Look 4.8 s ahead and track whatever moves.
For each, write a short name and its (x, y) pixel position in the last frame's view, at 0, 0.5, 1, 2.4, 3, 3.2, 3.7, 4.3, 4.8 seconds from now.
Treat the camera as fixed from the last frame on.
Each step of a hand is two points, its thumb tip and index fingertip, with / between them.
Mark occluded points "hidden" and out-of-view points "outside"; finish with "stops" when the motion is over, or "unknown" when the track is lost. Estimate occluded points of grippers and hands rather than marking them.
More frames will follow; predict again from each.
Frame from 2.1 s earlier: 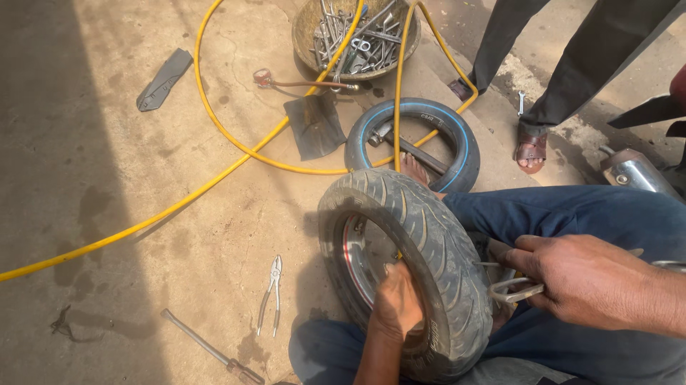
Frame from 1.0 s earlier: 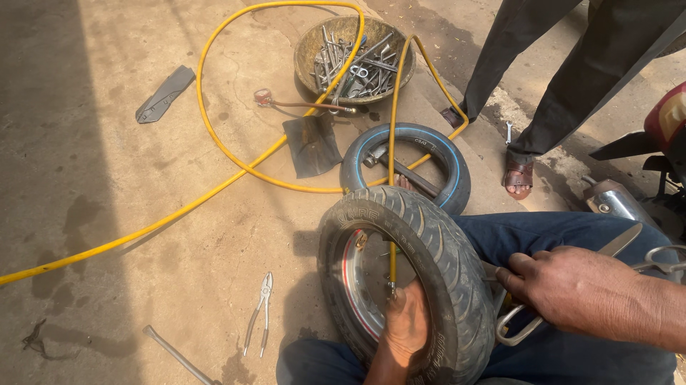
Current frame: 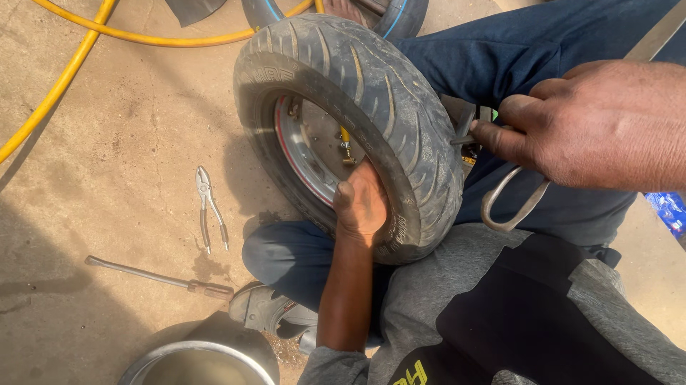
black scooter tire on silver rim: (359, 123) (360, 125) (370, 104) (349, 113) (333, 132) (326, 144) (322, 145) (326, 134) (330, 137)
large metal scissors: (536, 148) (540, 149) (532, 131) (519, 114) (531, 129) (512, 152) (519, 185) (531, 185) (520, 187)
left hand: (338, 187)/(391, 141) (335, 189)/(392, 141) (419, 191)/(436, 147) (387, 173)/(413, 133) (380, 211)/(393, 180) (376, 224)/(385, 188) (379, 228)/(388, 203) (390, 230)/(407, 179) (381, 227)/(406, 185)
right hand: (549, 139)/(479, 120) (540, 155)/(479, 124) (549, 146)/(540, 132) (489, 125)/(487, 128) (500, 159)/(492, 151) (486, 172)/(461, 154) (512, 170)/(467, 127) (536, 156)/(484, 126) (526, 163)/(470, 127)

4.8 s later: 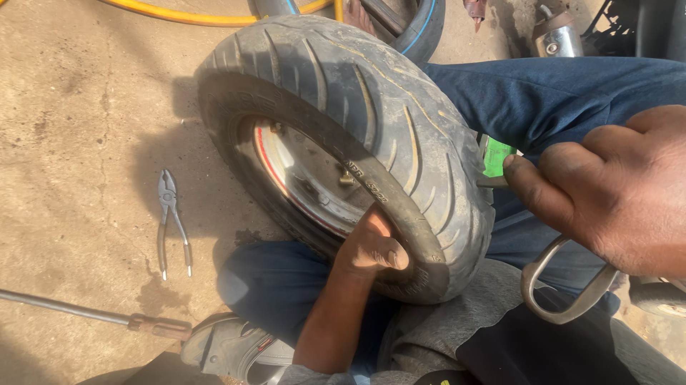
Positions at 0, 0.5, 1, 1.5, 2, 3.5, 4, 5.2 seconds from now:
black scooter tire on silver rim: (348, 153) (351, 156) (349, 159) (352, 149) (377, 123) (363, 138) (364, 135) (364, 125)
large metal scissors: (557, 227) (539, 219) (552, 213) (548, 217) (535, 177) (564, 198) (570, 224) (578, 200)
left hand: (404, 257)/(425, 213) (411, 253)/(420, 196) (413, 252)/(420, 193) (429, 259)/(438, 214) (446, 221)/(455, 152) (453, 259)/(458, 203) (462, 264)/(469, 210) (471, 253)/(467, 192)
right hand: (563, 205)/(506, 162) (552, 208)/(511, 160) (535, 227)/(487, 170) (554, 236)/(501, 167) (579, 175)/(505, 136) (549, 222)/(516, 168) (563, 234)/(514, 168) (582, 219)/(516, 157)

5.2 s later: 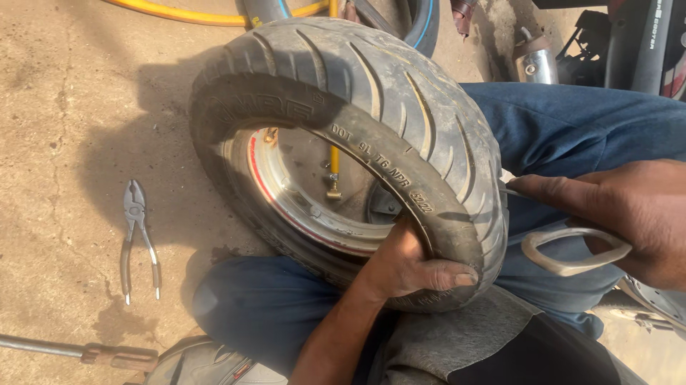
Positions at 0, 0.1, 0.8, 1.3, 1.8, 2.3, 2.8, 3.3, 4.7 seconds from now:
black scooter tire on silver rim: (359, 141) (366, 140) (387, 141) (392, 135) (396, 124) (398, 128) (398, 133) (402, 129) (332, 185)
large metal scissors: (570, 227) (569, 238) (574, 227) (571, 207) (548, 229) (557, 189) (552, 201) (566, 207) (527, 265)
left hand: (470, 282)/(463, 215) (480, 282)/(474, 213) (476, 284)/(481, 230) (480, 278)/(484, 223) (479, 264)/(489, 213) (475, 257)/(479, 195) (476, 274)/(483, 222) (488, 274)/(487, 222) (377, 298)/(397, 242)
right hand: (573, 246)/(510, 179) (582, 239)/(520, 181) (565, 246)/(523, 194) (561, 241)/(551, 213) (543, 247)/(525, 182) (552, 221)/(525, 185) (563, 199)/(520, 188) (561, 217)/(525, 193) (514, 282)/(481, 217)

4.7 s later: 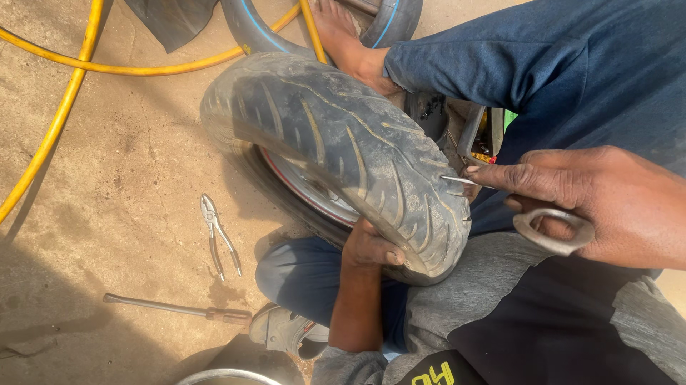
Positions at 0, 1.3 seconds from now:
large metal scissors: (531, 209) (607, 187)
left hand: (398, 261)/(414, 206) (448, 279)/(456, 229)
right hand: (522, 229)/(469, 168) (587, 208)/(517, 154)

